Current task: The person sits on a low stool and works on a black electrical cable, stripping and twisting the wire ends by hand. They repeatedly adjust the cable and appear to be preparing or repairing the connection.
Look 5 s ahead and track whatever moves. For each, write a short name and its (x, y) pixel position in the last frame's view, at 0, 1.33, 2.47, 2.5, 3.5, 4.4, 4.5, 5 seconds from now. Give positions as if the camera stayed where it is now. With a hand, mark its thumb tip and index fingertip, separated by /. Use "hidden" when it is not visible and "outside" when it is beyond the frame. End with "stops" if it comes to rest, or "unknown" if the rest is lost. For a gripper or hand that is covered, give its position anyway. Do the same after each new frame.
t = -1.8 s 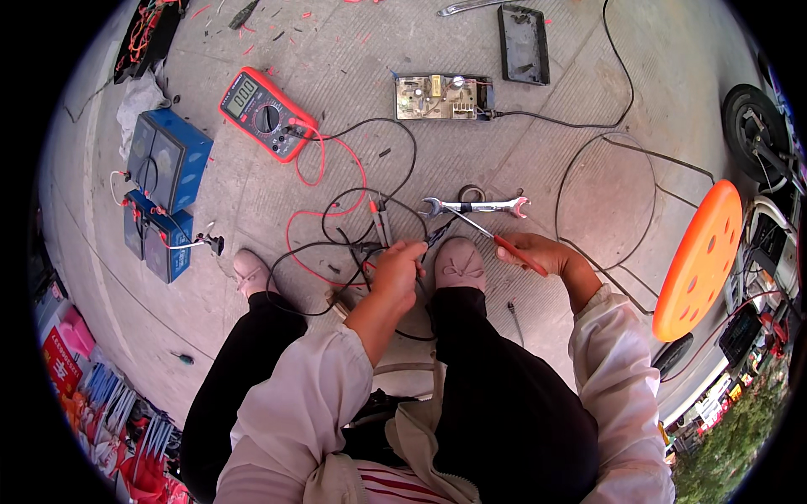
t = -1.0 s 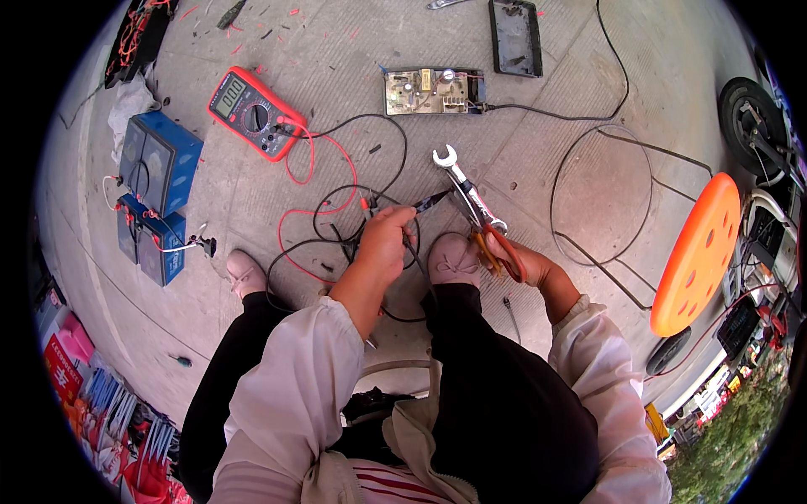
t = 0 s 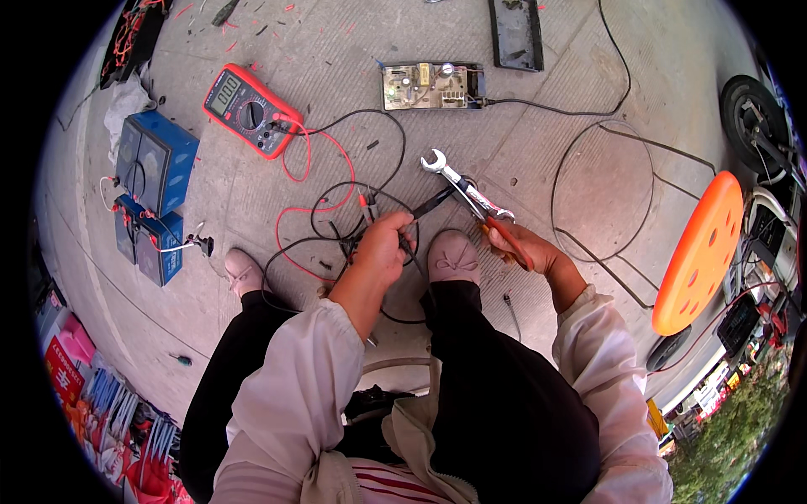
black electrical cable: (415, 214) (326, 295) outside outside (279, 471) (297, 468) (299, 471) (303, 494)
orange-handled scissors: (489, 223) (497, 284) hidden hidden hidden hidden hidden hidden
left hand: (408, 215)/(405, 219) (324, 306)/(326, 298) outside/(281, 492) outside/(273, 479) (243, 465)/(247, 453) (302, 484)/(292, 457) (302, 482)/(292, 458) (303, 492)/(297, 469)
right hand: (493, 228)/(485, 245) (511, 293)/(519, 277) outside outside (321, 465)/(324, 457) (311, 473)/(305, 461) (311, 480)/(305, 469) outside/(309, 503)

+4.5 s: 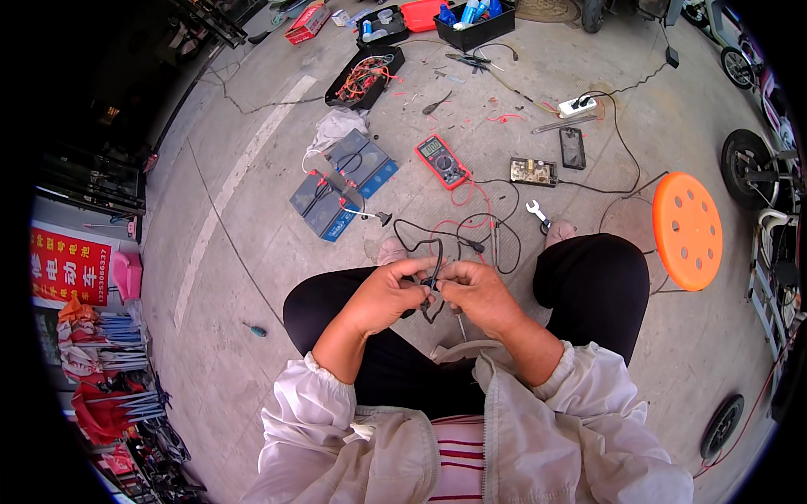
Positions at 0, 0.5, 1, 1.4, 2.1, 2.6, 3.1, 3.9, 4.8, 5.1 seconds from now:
black electrical cable: (434, 278) (435, 279) (438, 283) (438, 279) (437, 273) (438, 276) (436, 275) (445, 287) stops
left hand: (426, 295)/(438, 264) (429, 290)/(443, 262) (429, 289)/(442, 254) (433, 286)/(442, 252) (435, 288)/(440, 247) (438, 287)/(438, 246) (434, 280)/(434, 236) (438, 306)/(451, 261) (437, 301)/(457, 259) (434, 300)/(450, 255)
right hand: (440, 286)/(435, 285) (443, 278)/(437, 284) (449, 289)/(434, 282) (436, 299)/(434, 284) (444, 287)/(444, 284) (444, 290)/(451, 284) (460, 270)/(452, 282) (447, 299)/(446, 299) (450, 297)/(452, 292) (447, 295)/(455, 294)

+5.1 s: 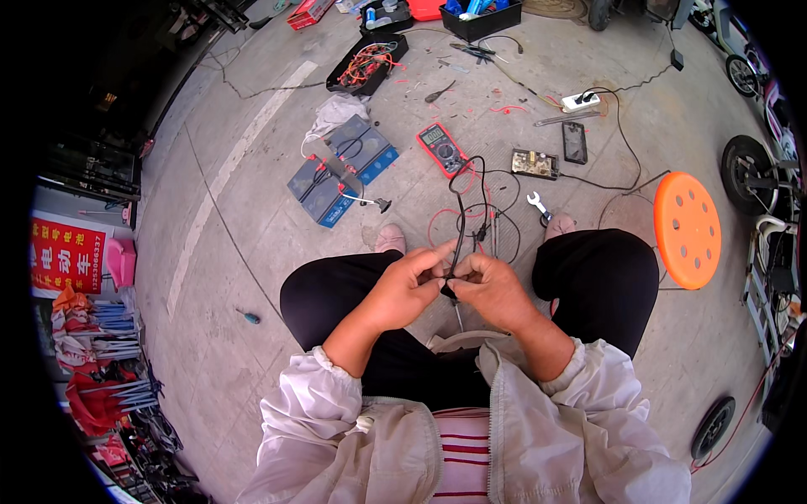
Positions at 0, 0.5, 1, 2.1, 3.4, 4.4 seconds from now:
left hand: (437, 287)/(455, 242) (435, 285)/(445, 239) (432, 280)/(444, 229) (443, 282)/(442, 225) (444, 284)/(447, 230) (442, 287)/(451, 235)
right hand: (450, 283)/(457, 282) (448, 286)/(446, 265) (453, 279)/(458, 268) (450, 287)/(455, 282) stops

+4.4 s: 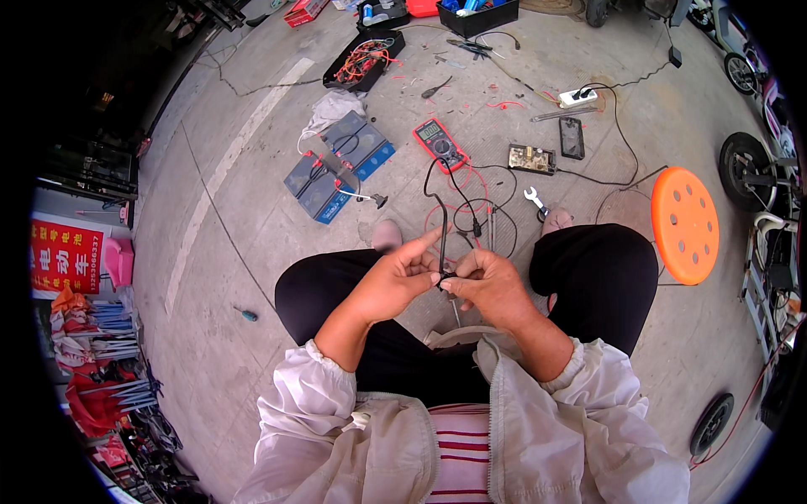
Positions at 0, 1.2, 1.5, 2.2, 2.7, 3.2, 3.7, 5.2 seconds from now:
left hand: (438, 282)/(446, 229) (432, 279)/(423, 216) (435, 274)/(425, 216) (438, 272)/(433, 220) (440, 281)/(441, 227) (442, 285)/(453, 238) (438, 287)/(444, 237) (438, 278)/(436, 222)

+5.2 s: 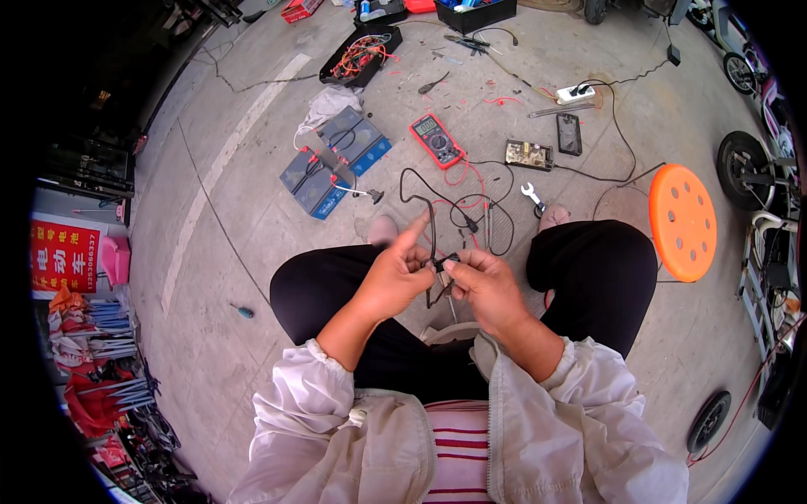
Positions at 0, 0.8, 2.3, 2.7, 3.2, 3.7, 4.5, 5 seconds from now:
black electrical cable: (434, 260) (439, 261) (438, 264) (438, 264) (434, 262) (436, 264) (438, 262) (447, 271)
left hand: (436, 273)/(433, 216) (436, 279)/(435, 219) (432, 284)/(439, 227) (433, 281)/(437, 228) (438, 277)/(433, 220) (434, 276)/(433, 223) (431, 269)/(430, 224) (437, 285)/(445, 233)
right hand: (449, 262)/(448, 267) (446, 268)/(444, 261) (447, 261)/(441, 268) (448, 263)/(445, 266) (465, 254)/(458, 257) (450, 262)/(446, 267) (449, 272)/(446, 264) (446, 279)/(454, 269)

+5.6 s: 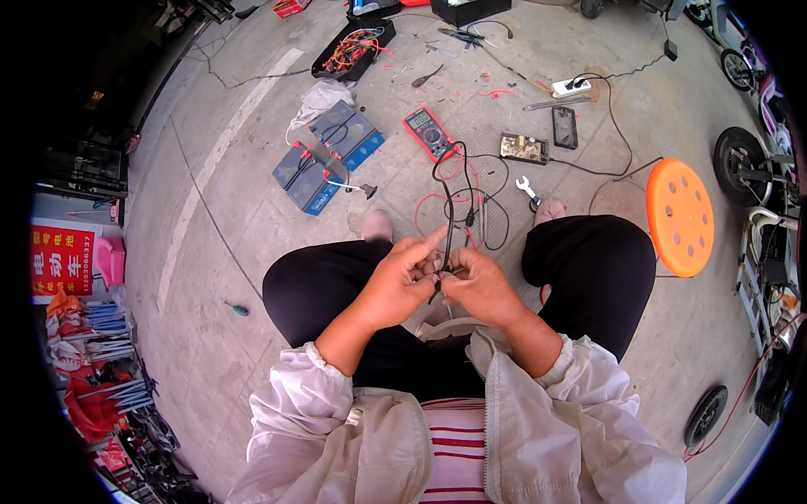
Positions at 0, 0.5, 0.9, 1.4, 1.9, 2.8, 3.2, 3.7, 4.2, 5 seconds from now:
black electrical cable: (445, 267) (441, 260) (438, 259) (435, 258) (436, 261) (433, 263) (434, 265) (434, 256) (428, 240) (427, 247)
left hand: (431, 281)/(443, 228) (428, 268)/(424, 217) (427, 257)/(422, 217) (420, 248)/(431, 215) (420, 281)/(429, 253) (422, 275)/(423, 259) (426, 280)/(428, 260) (421, 264)/(423, 262) (372, 213)/(409, 242) (409, 250)/(417, 264)
right hand: (439, 277)/(442, 274) (447, 268)/(451, 257) (441, 265)/(445, 256) (442, 268)/(440, 262) (460, 277)/(455, 258) (457, 276)/(452, 258) (456, 277)/(451, 257) (462, 266)/(455, 246) (473, 249)/(472, 241) (472, 249)/(471, 237)

